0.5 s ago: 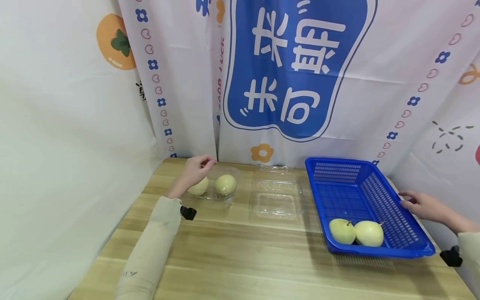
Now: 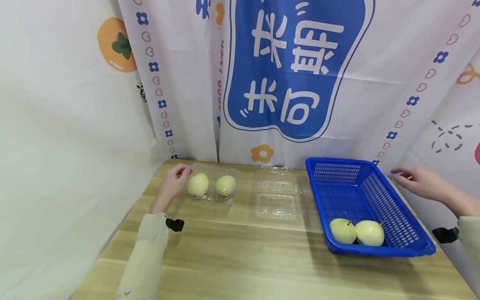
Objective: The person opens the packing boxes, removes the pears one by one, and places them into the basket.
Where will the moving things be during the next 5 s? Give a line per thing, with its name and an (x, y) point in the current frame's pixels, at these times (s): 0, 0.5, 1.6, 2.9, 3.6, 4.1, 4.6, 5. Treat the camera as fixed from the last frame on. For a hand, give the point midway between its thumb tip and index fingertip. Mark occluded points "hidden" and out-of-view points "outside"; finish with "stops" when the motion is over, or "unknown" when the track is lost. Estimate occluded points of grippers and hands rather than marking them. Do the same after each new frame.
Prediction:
left hand: (184, 169) (167, 174) (173, 178) (175, 182) (176, 185) stops
right hand: (383, 176) (339, 162) (248, 190) (218, 198) (216, 199) (216, 198) (213, 199) (214, 203)

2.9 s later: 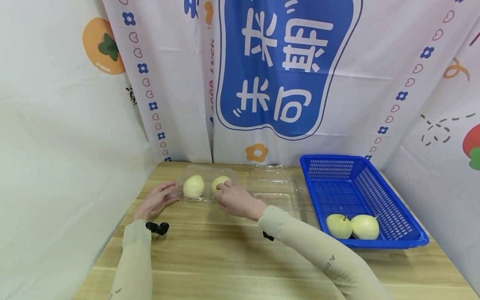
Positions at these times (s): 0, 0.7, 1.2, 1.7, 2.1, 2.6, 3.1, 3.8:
clear plastic clamshell box: (205, 185) (205, 185) (206, 187) (206, 187) (206, 190) (207, 192) (208, 194) (207, 197)
left hand: (169, 185) (170, 188) (171, 191) (170, 191) (171, 192) (172, 194) (173, 195) (177, 194)

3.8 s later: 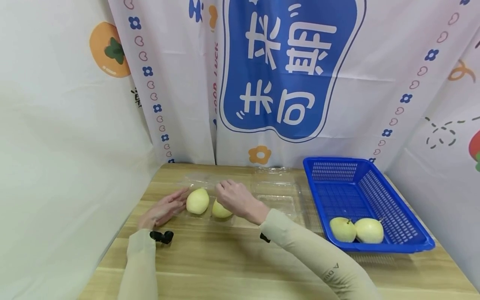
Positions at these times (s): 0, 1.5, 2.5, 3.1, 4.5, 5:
left hand: (181, 196) (179, 197) (178, 198) (178, 198) (184, 187) (199, 189)
right hand: (214, 192) (215, 160) (236, 152) (253, 157) (312, 168) (332, 168)

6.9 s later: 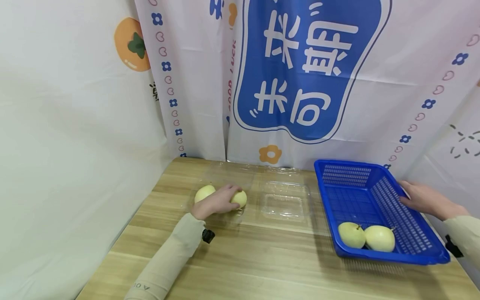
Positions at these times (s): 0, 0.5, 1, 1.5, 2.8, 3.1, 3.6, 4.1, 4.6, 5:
pale yellow pear: (237, 199) (237, 199) (237, 199) (237, 199) (237, 200) (236, 202) (236, 202) (242, 191) (252, 185) (265, 182)
left hand: (234, 197) (235, 198) (236, 198) (236, 198) (239, 202) (238, 204) (238, 203) (242, 194) (254, 187) (267, 185)

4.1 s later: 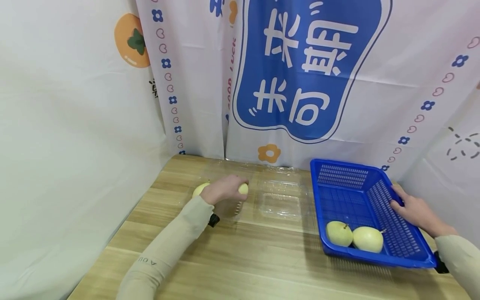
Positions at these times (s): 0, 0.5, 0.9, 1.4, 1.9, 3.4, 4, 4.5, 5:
pale yellow pear: (239, 189) (250, 183) (262, 181) (278, 181) (296, 180) (357, 193) (367, 207) (361, 217) (359, 220)
left hand: (240, 193) (251, 186) (265, 184) (280, 183) (299, 181) (362, 195) (372, 209) (367, 220) (365, 221)

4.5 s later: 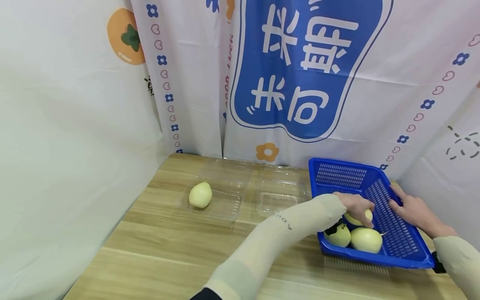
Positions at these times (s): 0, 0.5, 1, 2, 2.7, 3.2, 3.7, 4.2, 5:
left hand: (366, 220) (364, 221) (364, 222) (364, 205) (352, 190) (333, 186) (317, 187) (287, 184) (238, 178)

